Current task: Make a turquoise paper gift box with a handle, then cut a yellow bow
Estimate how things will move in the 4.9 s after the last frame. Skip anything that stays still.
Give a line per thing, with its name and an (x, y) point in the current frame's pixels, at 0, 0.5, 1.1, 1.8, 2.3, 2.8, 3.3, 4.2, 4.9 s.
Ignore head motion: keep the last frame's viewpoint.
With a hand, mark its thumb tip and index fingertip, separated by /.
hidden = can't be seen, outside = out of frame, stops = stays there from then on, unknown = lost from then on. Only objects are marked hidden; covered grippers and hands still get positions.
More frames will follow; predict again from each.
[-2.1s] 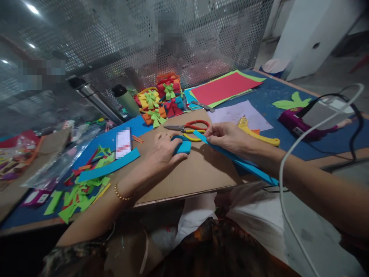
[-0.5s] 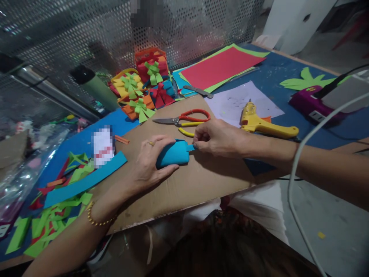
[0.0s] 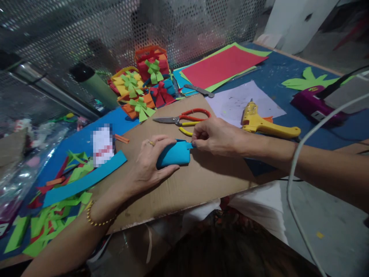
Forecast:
folded turquoise paper box: (174, 154) (175, 154) (175, 154) (178, 157) (180, 156) (180, 157) (181, 156) (165, 168) (183, 188)
narrow turquoise paper strip: (190, 145) (190, 145) (190, 144) (186, 142) (195, 146) (189, 142) (189, 142) (192, 134) (182, 134)
left hand: (176, 162)/(177, 142) (176, 162)/(176, 142) (176, 162)/(177, 143) (180, 165)/(182, 145) (180, 166)/(182, 145) (180, 166)/(182, 146) (182, 165)/(183, 145) (169, 154)/(164, 146) (172, 168)/(170, 151)
right hand: (194, 143)/(198, 147) (196, 143)/(197, 148) (191, 139)/(198, 147) (191, 149)/(186, 143) (190, 140)/(190, 144) (189, 145)/(198, 152) (190, 145)/(197, 151) (187, 152)/(194, 164) (181, 138)/(189, 147)

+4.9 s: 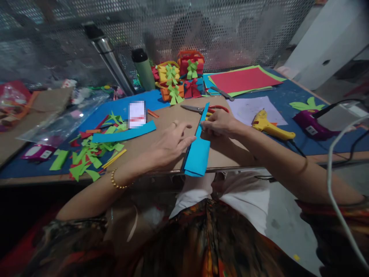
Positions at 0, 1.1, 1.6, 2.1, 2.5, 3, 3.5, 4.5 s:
narrow turquoise paper strip: (203, 119) (201, 104) (205, 105) (214, 148) (203, 171) (195, 178) (193, 182) (191, 185)
left hand: (194, 137)/(192, 128) (185, 146)/(196, 150) (181, 147)/(193, 150) (184, 146)/(192, 148) (187, 147)/(194, 148) stops
right hand: (201, 123)/(206, 130) (191, 121)/(200, 121) (193, 128)/(206, 135) (198, 151)/(197, 153) (198, 159)/(192, 155) (197, 163)/(191, 159) (195, 169)/(191, 163) (198, 173)/(191, 164)

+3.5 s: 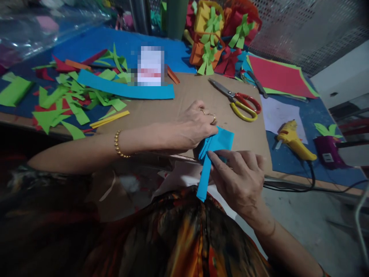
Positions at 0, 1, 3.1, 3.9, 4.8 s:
folded turquoise paper box: (216, 144) (215, 144) (216, 93) (237, 97) (233, 98)
narrow turquoise paper strip: (205, 175) (199, 177) (263, 56) (270, 60) (263, 113)
left hand: (202, 132)/(208, 138) (202, 133)/(208, 139) (236, 89)/(223, 88) (236, 88)/(227, 103) (233, 92)/(228, 103)

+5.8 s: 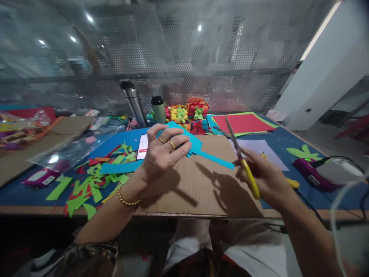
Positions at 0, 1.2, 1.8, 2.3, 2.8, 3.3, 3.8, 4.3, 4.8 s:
folded turquoise paper box: (184, 138) (219, 185) (220, 187) (226, 207) (227, 209) (231, 206) (220, 191) (203, 171) (211, 189)
narrow turquoise paper strip: (216, 160) (257, 186) (256, 180) (268, 201) (279, 208) (269, 192) (254, 184) hidden hidden
scissors with red and yellow handles: (239, 152) (249, 204) (252, 207) (264, 227) (265, 228) (262, 223) (249, 210) (219, 169) (219, 170)
left hand: (186, 144)/(193, 149) (221, 181)/(217, 185) (217, 181)/(220, 189) (219, 195)/(223, 203) (223, 201)/(225, 208) (219, 192)/(227, 205) (218, 183)/(217, 193) (202, 178)/(207, 180) (211, 182)/(212, 187)
right hand: (233, 167)/(228, 154) (255, 231)/(236, 204) (249, 230)/(237, 208) (272, 260)/(241, 216) (275, 266)/(244, 225) (271, 259)/(243, 219) (248, 235)/(238, 216) (228, 176)/(223, 170) (222, 184)/(216, 186)

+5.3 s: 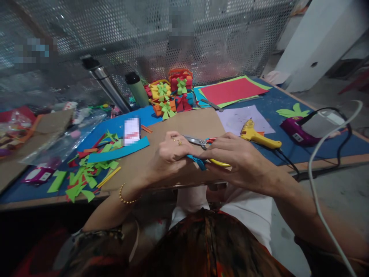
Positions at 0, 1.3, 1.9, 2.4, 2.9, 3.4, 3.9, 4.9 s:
folded turquoise paper box: (196, 162) (198, 164) (199, 167) (197, 169) (191, 158) (189, 154) (188, 158) (188, 160)
yellow hot glue gun: (254, 135) (254, 135) (254, 135) (254, 135) (253, 133) (256, 153) (241, 162) (239, 161)
left hand: (193, 154)/(197, 160) (196, 157)/(207, 154) (197, 153)/(202, 156) (193, 153)/(194, 159) (186, 145)/(191, 149) (184, 145)/(187, 147) (186, 148)/(190, 150) (184, 150)/(190, 151)
right hand: (207, 160)/(199, 162) (213, 154)/(206, 159) (215, 154)/(208, 158) (258, 130)/(251, 131) (251, 138)/(257, 139) (249, 165)/(238, 155) (236, 170)/(226, 165) (235, 171)/(230, 169)

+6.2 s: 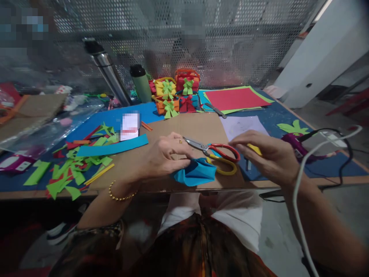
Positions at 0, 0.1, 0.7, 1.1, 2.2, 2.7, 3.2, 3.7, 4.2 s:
yellow hot glue gun: (253, 151) (253, 150) (256, 143) (256, 143) (256, 143) (256, 143) (256, 143) (256, 143) hidden
right hand: (237, 145)/(229, 148) (215, 146)/(212, 151) (197, 165)/(203, 165) (198, 166)/(201, 166) (203, 156)/(205, 165) (203, 155)/(209, 165) (206, 154)/(204, 159) (203, 156)/(207, 165) (204, 159)/(205, 165)

